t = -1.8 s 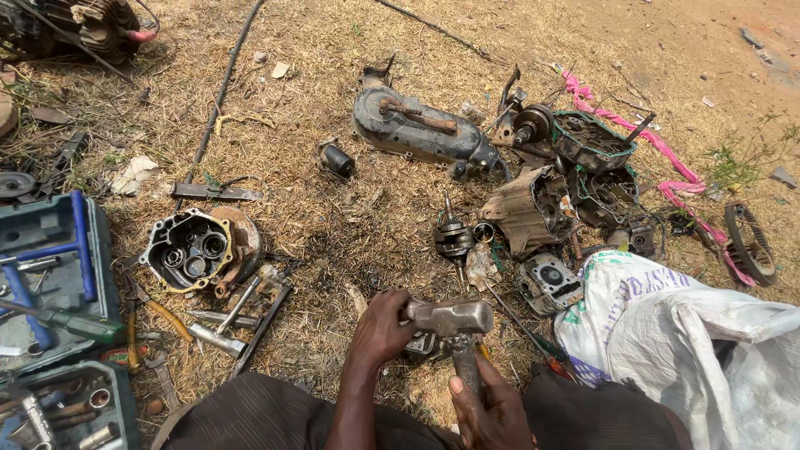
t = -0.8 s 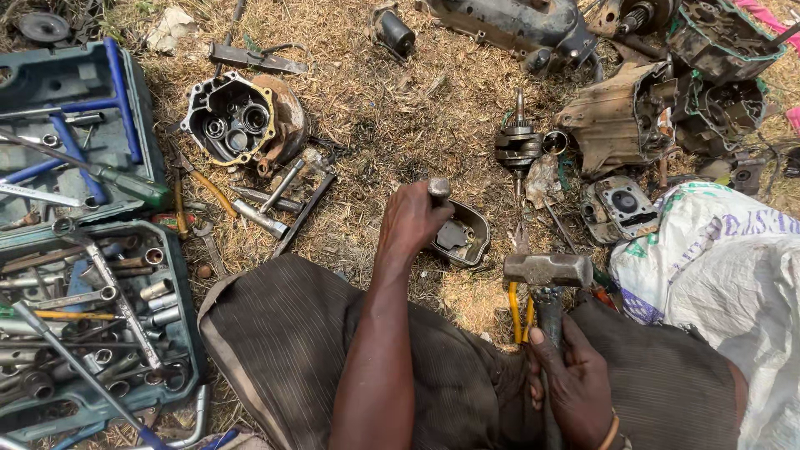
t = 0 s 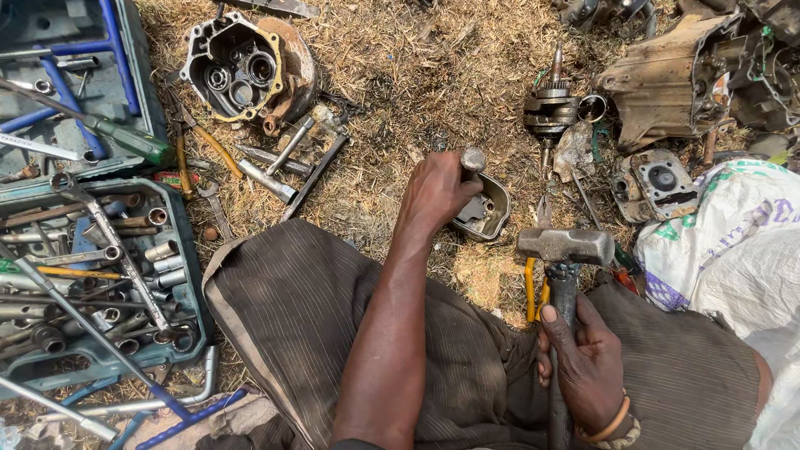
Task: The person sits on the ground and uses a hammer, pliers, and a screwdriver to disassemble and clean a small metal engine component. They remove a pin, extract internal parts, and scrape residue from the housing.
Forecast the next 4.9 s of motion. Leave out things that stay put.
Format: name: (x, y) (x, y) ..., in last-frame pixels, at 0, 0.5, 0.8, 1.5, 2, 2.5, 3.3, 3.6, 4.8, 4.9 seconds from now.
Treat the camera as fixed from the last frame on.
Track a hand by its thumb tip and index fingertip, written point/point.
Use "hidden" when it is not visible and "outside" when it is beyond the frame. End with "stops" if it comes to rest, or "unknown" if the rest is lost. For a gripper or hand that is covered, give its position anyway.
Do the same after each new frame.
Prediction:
short sledge hammer: (564, 283) (561, 260) (545, 217) (548, 232) (606, 275) (602, 272) (624, 177) (678, 121) (618, 287) (622, 289)
steel punch chisel: (471, 164) (479, 170) (484, 168) (479, 166) (477, 149) (486, 148) (507, 146) (510, 145) (518, 158) (525, 161)
left hand: (476, 186)/(469, 175) (477, 189)/(471, 180) (478, 192)/(470, 188) (470, 178)/(469, 170) (497, 152)/(486, 155) (510, 153)/(494, 164) (509, 163)/(502, 154) (509, 164)/(498, 160) (537, 168)/(544, 154) (541, 171)/(548, 159)
right hand: (548, 311)/(543, 297) (546, 293)/(546, 268) (528, 254)/(541, 212) (539, 245)/(555, 219) (586, 300)/(585, 289) (585, 299)/(583, 285) (588, 205)/(598, 184) (633, 175)/(641, 152) (596, 315)/(597, 304) (601, 314)/(601, 302)

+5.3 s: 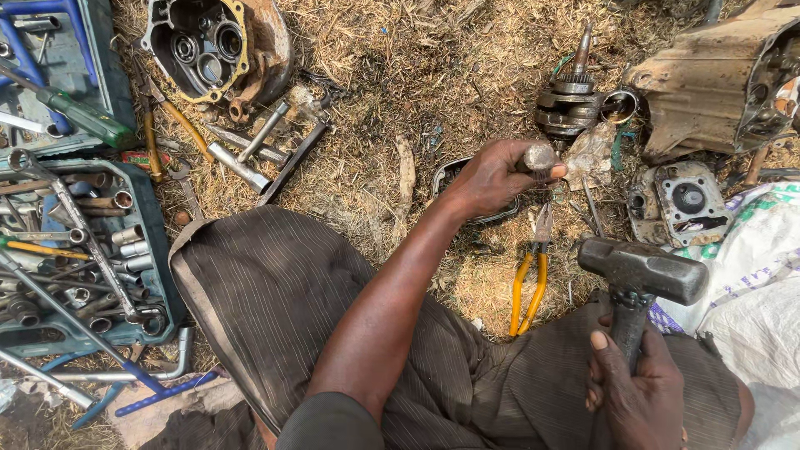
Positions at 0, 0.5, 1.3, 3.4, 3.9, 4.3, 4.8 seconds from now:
short sledge hammer: (631, 306) (636, 304) (751, 388) (489, 346) stops
steel punch chisel: (538, 159) (538, 158) (559, 167) (312, 170) stops
dark brown rag: (210, 427) (210, 427) (210, 427) outside (347, 210) (394, 188) (404, 178)
long screwdriver with red-orange handle: (596, 225) (596, 225) (596, 225) hidden (686, 189) (609, 197) (569, 273)
left hand: (552, 178)/(550, 175) (548, 180)/(547, 179) (557, 190)/(567, 177) outside (312, 193)/(293, 156) (435, 172)/(420, 148) (441, 176)/(437, 132)
right hand: (595, 336)/(603, 320) (600, 333)/(605, 316) (779, 347)/outside unknown

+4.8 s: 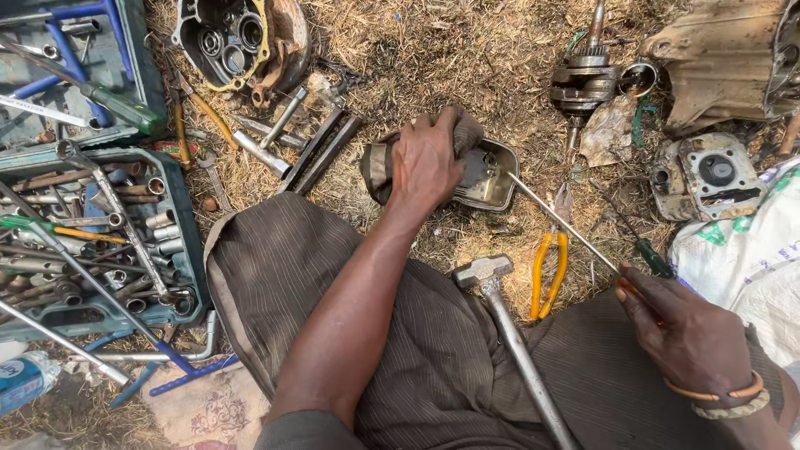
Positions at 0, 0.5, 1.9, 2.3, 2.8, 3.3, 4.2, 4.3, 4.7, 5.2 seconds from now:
small metal valve cover: (482, 175) (489, 178) (495, 179) (495, 182) (497, 181) (497, 179) (502, 183) (504, 184) (492, 174) (501, 179)
dark brown rag: (419, 156) (425, 157) (443, 163) (444, 160) (441, 165) (436, 165) (444, 165) (448, 165) (436, 157) (446, 158)
long screwdriver with red-orange handle: (588, 245) (576, 235) (595, 213) (595, 201) (588, 201) (585, 203) (602, 202) (603, 207) (580, 216) (593, 181)
left hand: (456, 159)/(451, 114) (473, 164)/(462, 120) (497, 160)/(475, 127) (484, 155)/(479, 119) (471, 165)/(472, 125) (471, 163)/(465, 128) (485, 165)/(476, 127) (496, 164)/(480, 128) (473, 154)/(475, 118) (489, 157)/(486, 134)
right hand: (619, 301)/(621, 271) (616, 281)/(616, 253) (647, 240)/(659, 235) (683, 246)/(660, 213) (632, 231)/(634, 214) (645, 224)/(655, 240) (671, 218)/(674, 232) (670, 219)/(673, 219) (632, 245)/(633, 225) (642, 215)/(631, 189)

